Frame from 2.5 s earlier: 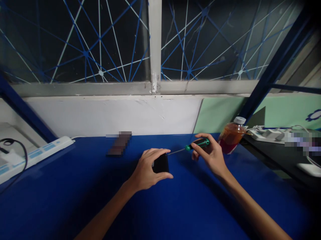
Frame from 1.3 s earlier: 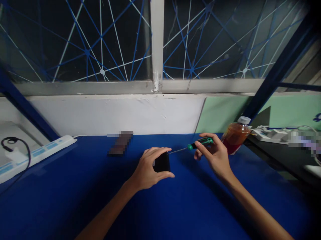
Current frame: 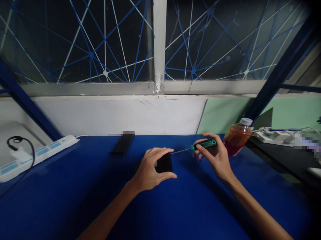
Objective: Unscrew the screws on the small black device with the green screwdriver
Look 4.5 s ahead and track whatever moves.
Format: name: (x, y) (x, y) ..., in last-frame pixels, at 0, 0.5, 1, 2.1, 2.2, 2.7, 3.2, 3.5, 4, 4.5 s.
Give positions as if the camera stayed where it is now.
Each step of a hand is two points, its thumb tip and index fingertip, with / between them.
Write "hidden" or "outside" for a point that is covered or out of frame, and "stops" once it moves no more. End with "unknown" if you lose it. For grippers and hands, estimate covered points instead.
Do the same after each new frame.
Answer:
green and black screwdriver: (196, 147) (195, 147) (195, 146) (199, 151) (199, 151) (200, 150) (200, 152) stops
small black device with a yellow strip: (157, 163) (157, 164) (157, 164) (155, 169) stops
left hand: (176, 176)/(173, 152) (177, 177)/(173, 152) (176, 177)/(174, 152) (179, 181)/(178, 160) (179, 181)/(178, 161) (178, 178)/(177, 161) (176, 174)/(176, 168) (176, 170)/(176, 171) stops

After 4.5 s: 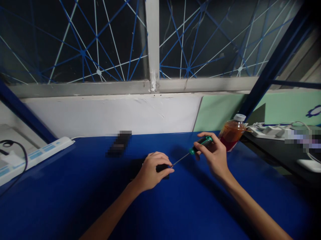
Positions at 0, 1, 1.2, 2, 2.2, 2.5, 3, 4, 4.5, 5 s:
left hand: (175, 170)/(172, 169) (174, 167)/(171, 167) (174, 167)/(170, 168) (173, 168)/(169, 168) (173, 167)/(169, 167) (173, 167)/(170, 168) (173, 165)/(171, 167) (173, 168)/(174, 163) (173, 180)/(171, 154) (130, 139)/(119, 136)

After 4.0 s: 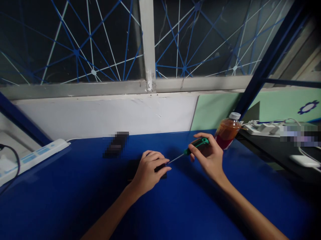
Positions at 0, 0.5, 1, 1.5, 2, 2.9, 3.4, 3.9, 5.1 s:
green and black screwdriver: (189, 151) (190, 150) (193, 148) (192, 148) (192, 148) (194, 147) (193, 149) (192, 148) (197, 145)
small black device with a yellow strip: (148, 169) (149, 168) (148, 169) (148, 169) (148, 169) (151, 168) (149, 169) (149, 169) (155, 159)
left hand: (170, 168)/(171, 163) (170, 180)/(168, 154) (127, 139)/(116, 137) (127, 137)/(116, 135) (157, 151)/(152, 139) (168, 185)/(168, 157) (128, 142)/(117, 130) (129, 144)/(119, 129) (165, 167)/(163, 145)
right hand: (190, 146)/(195, 138) (192, 144)/(197, 136) (194, 142)/(200, 135) (194, 142)/(199, 136) (193, 142)/(199, 135) (196, 141)/(200, 135) (193, 143)/(198, 135) (194, 143)/(198, 135) (200, 138)/(206, 133)

